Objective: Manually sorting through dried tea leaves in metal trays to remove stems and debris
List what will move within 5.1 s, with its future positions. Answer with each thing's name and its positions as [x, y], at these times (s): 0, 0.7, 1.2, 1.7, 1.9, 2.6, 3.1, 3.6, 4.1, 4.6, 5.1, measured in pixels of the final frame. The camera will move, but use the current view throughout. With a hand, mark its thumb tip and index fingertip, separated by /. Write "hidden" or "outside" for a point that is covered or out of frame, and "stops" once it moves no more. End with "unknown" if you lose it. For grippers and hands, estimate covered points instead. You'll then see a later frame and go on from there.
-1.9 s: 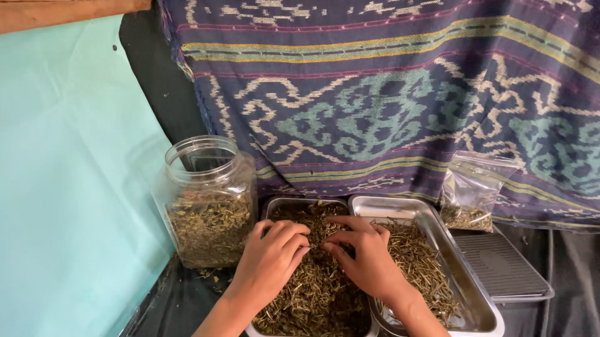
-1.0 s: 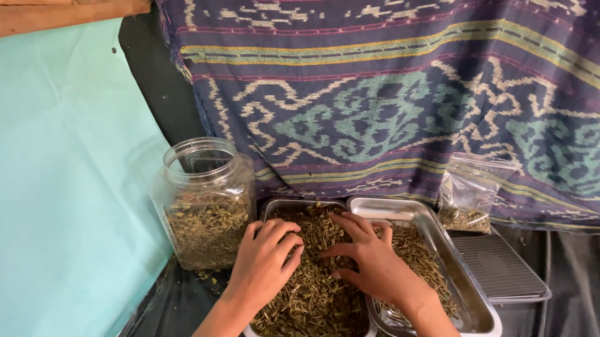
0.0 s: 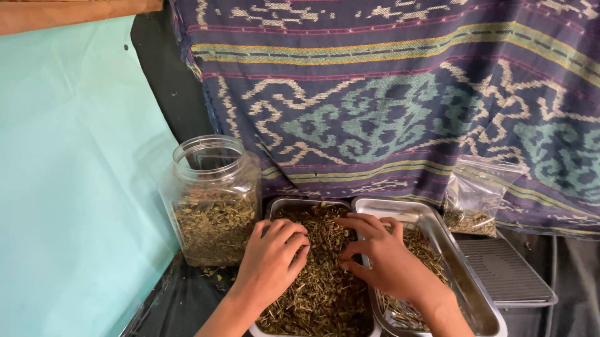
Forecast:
dried tea leaf piece: hidden hidden [335, 292] [332, 260] [333, 257] [286, 194] [225, 153] hidden hidden hidden hidden
left hand: [308, 247]/[307, 244] [308, 246]/[306, 242] [308, 246]/[305, 243] [332, 267]/[328, 255] [329, 266]/[333, 253] [279, 199]/[281, 193] [224, 155]/[218, 158] [277, 316]/[283, 269] [305, 262]/[307, 235] [320, 288]/[321, 253] [307, 244]/[304, 239]
right hand: [343, 267]/[342, 269] [343, 306]/[342, 300] [338, 296]/[338, 294] [331, 268]/[329, 267] [330, 263]/[330, 264] [344, 232]/[342, 234] [340, 238]/[338, 239] [336, 244]/[332, 243] [334, 247]/[328, 244] [335, 247]/[329, 244] [326, 262]/[331, 264]

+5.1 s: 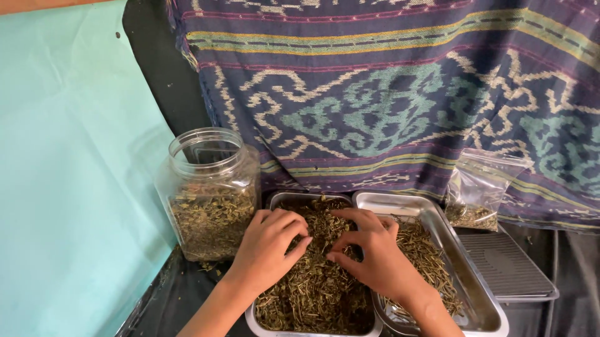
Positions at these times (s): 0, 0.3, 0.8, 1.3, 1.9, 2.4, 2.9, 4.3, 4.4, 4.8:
dried tea leaf piece: hidden hidden hidden hidden hidden hidden hidden [263, 163] [231, 120] [222, 129]
left hand: [309, 240]/[306, 235] [310, 240]/[305, 235] [318, 250]/[320, 246] [326, 270]/[321, 258] [328, 243]/[332, 237] [312, 243]/[313, 240] [312, 243]/[311, 240] [264, 158]/[252, 159] [234, 122]/[223, 124] [221, 130]/[215, 131]
right hand: [328, 258]/[333, 260] [326, 270]/[330, 268] [330, 259]/[329, 252] [387, 234]/[385, 240] [326, 254]/[323, 250] [381, 239]/[379, 243] [337, 266]/[331, 260] [335, 242]/[328, 241] [335, 246]/[329, 242] [334, 270]/[338, 271]

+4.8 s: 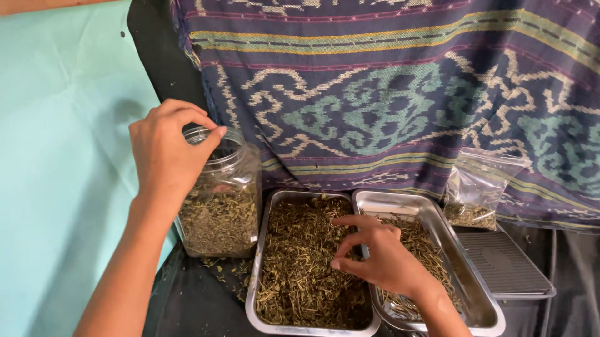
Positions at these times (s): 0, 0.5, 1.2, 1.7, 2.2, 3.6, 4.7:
dried tea leaf piece: hidden [332, 253] [330, 247] [277, 188] [227, 142] hidden hidden
left hand: [221, 128]/[215, 130] [328, 257]/[328, 249] [329, 252]/[324, 247] [278, 195]/[269, 184] [226, 145]/[221, 149] [306, 241]/[304, 233] [306, 232]/[307, 221]
right hand: [332, 266]/[335, 267] [330, 254]/[331, 258] [332, 247]/[323, 251] [333, 242]/[322, 241] [334, 243]/[325, 242] [333, 256]/[327, 232] [331, 231]/[314, 217]

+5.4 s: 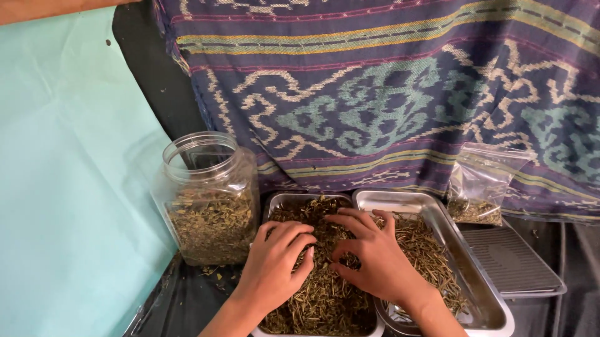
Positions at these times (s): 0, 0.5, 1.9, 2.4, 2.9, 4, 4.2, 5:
left hand: [313, 249]/[315, 242] [318, 256]/[320, 248] [305, 251]/[308, 249] [308, 253]/[310, 251] [307, 251]/[309, 249] [308, 253]/[310, 250] [308, 253]/[310, 250] [328, 273]/[327, 267]
right hand: [331, 268]/[339, 266] [326, 256]/[326, 254] [348, 266]/[352, 264] [340, 259]/[340, 258] [344, 268]/[345, 264] [345, 285]/[341, 279] [348, 293]/[338, 281] [336, 277]/[332, 272]

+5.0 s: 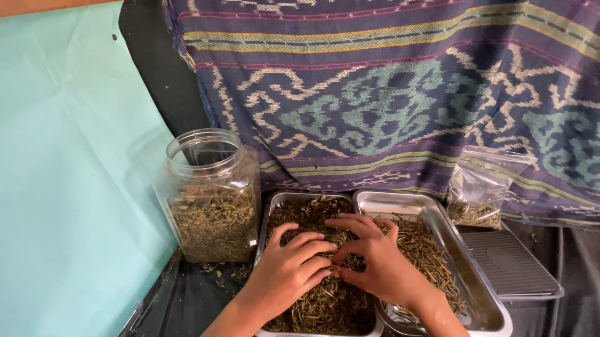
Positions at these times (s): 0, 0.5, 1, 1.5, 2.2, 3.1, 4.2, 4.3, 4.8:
left hand: [329, 270]/[328, 265] [325, 260]/[322, 255] [308, 252]/[310, 248] [310, 253]/[310, 249] [309, 254]/[310, 251] [329, 267]/[330, 262] [304, 239]/[306, 233] stops
right hand: [336, 274]/[332, 270] [328, 268]/[326, 257] [377, 232]/[386, 238] [335, 272]/[337, 269] [352, 281]/[347, 270] [329, 268]/[329, 268] [384, 224]/[393, 232] [370, 231]/[382, 235] [313, 262]/[307, 240]

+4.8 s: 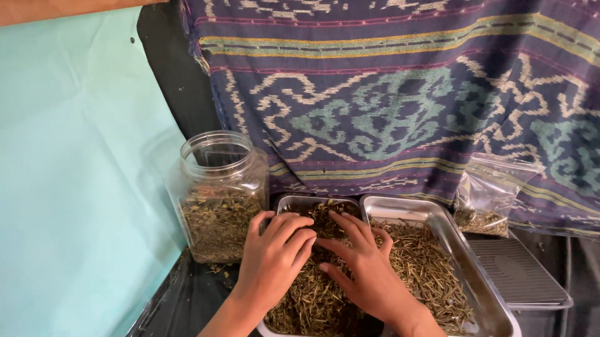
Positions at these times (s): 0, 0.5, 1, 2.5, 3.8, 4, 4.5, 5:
dried tea sprig: hidden [311, 259] [333, 245] hidden hidden hidden hidden hidden
left hand: [313, 240]/[313, 234] [312, 241]/[312, 237] [327, 249]/[328, 241] [302, 264]/[300, 251] [239, 162]/[235, 156] [286, 193]/[285, 176] [291, 249]/[300, 244] [330, 261]/[326, 254]
right hand: [321, 266]/[315, 243] [313, 265]/[314, 260] [337, 249]/[332, 249] [336, 249]/[331, 243] [338, 250]/[334, 246] [339, 250]/[334, 246] [338, 250]/[334, 245] [334, 253]/[335, 252]

